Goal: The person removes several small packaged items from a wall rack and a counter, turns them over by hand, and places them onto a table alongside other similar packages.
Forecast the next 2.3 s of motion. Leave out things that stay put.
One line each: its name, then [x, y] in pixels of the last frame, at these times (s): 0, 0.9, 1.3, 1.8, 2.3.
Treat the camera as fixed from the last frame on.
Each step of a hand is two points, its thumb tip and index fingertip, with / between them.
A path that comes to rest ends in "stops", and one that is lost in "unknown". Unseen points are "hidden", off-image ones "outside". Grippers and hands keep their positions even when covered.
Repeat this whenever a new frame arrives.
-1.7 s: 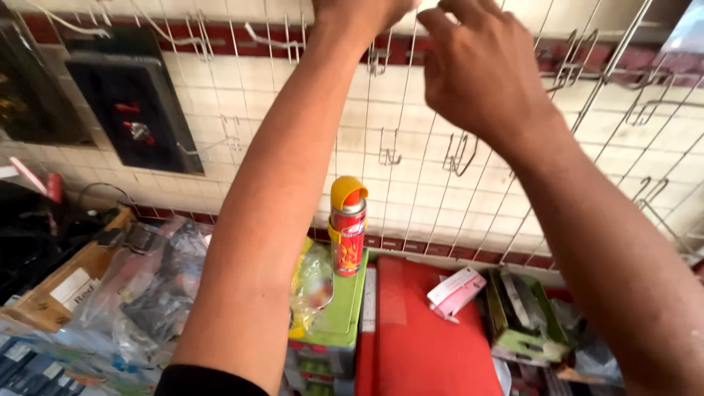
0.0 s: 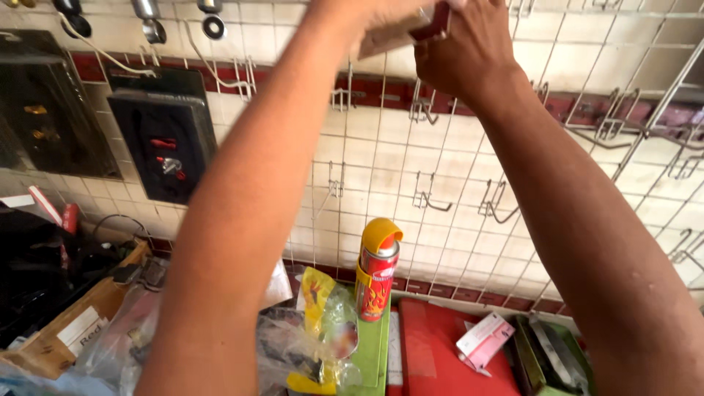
white and red blister pack of yellow rollers: [403, 30] outside outside outside outside
right hand: [425, 38]/[420, 22] [427, 75]/[418, 23] [429, 67]/[428, 11] [414, 62]/[427, 0] [411, 63]/[421, 1]

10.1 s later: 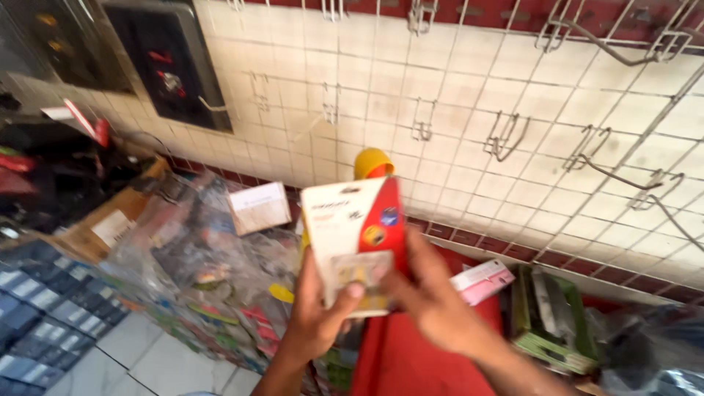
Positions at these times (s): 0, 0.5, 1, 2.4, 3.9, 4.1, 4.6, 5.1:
white and red blister pack of yellow rollers: [355, 245] [309, 389] outside hidden hidden hidden hidden hidden
left hand: [359, 286]/[342, 241] outside/[298, 388] outside unknown
right hand: [382, 266]/[380, 226] outside/[330, 364] outside unknown

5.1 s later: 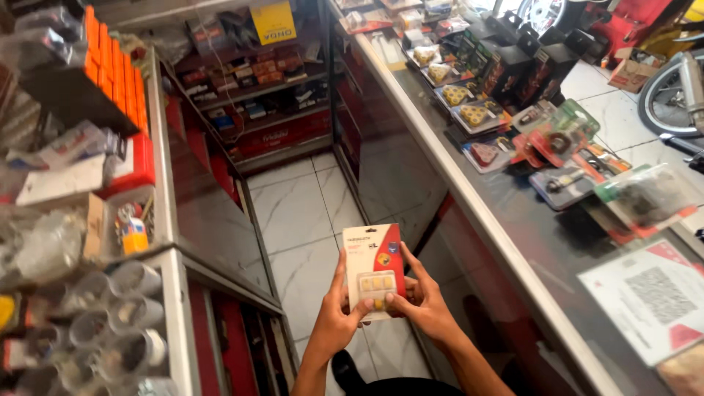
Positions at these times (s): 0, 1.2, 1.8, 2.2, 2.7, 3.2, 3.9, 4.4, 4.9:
white and red blister pack of yellow rollers: [374, 272] [311, 52] outside outside outside outside outside outside outside
left hand: [369, 300]/[339, 250] [317, 107]/[307, 81] [313, 44]/[304, 24] [316, 22]/[311, 6] outside outside outside outside outside
right hand: [388, 297]/[402, 245] [326, 101]/[348, 81] [319, 38]/[339, 21] [321, 16]/[342, 1] outside outside outside outside outside

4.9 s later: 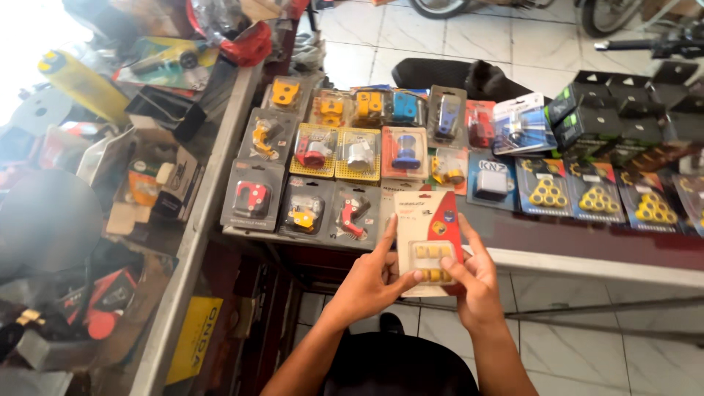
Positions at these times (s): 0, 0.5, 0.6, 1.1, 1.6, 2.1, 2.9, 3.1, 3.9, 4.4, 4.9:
white and red blister pack of yellow rollers: [427, 242] [442, 217] [437, 212] [422, 200] [419, 204] [408, 194] stops
small orange blister pack with gold part: [449, 168] [449, 168] [449, 168] [449, 168] [449, 168] [449, 168] [449, 168] [449, 168] [432, 160] stops
left hand: [420, 277]/[391, 216] [391, 270]/[388, 277] [389, 261]/[390, 269] [378, 236]/[393, 248] [385, 244]/[392, 252] [374, 247]/[385, 208] [382, 269]/[389, 211] [397, 269]/[400, 217] [388, 251]/[401, 216] [385, 249]/[400, 214] [382, 247]/[396, 211]
right hand: [447, 261]/[459, 216] [460, 241]/[473, 207] [453, 240]/[466, 204] [430, 228]/[444, 202] [427, 231]/[441, 208] [403, 263]/[417, 207] [426, 219]/[433, 182] [429, 175]/[429, 143] [433, 170]/[429, 153] [446, 172]/[443, 159] [454, 170]/[449, 165]

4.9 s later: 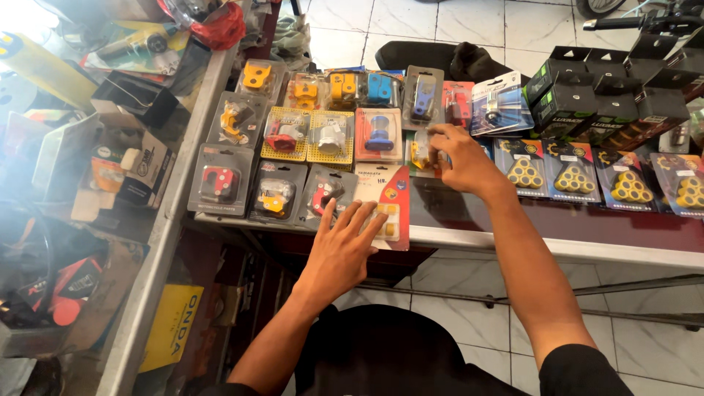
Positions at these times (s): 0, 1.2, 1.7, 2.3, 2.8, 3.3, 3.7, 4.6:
white and red blister pack of yellow rollers: [382, 205] [390, 204] [388, 201] [380, 224] stops
left hand: [370, 252]/[383, 214] [382, 243]/[404, 205] [402, 245]/[412, 209] [401, 269]/[403, 227] [331, 265]/[330, 222] [276, 178]/[263, 122] [244, 47]/outside [282, 32]/[269, 26]
right hand: [443, 164]/[438, 159] [445, 164]/[441, 158] [443, 162]/[440, 155] [429, 188]/[430, 176] [358, 217]/[357, 201] [320, 145]/[318, 125] [292, 52]/[295, 41] [284, 34]/[301, 30]

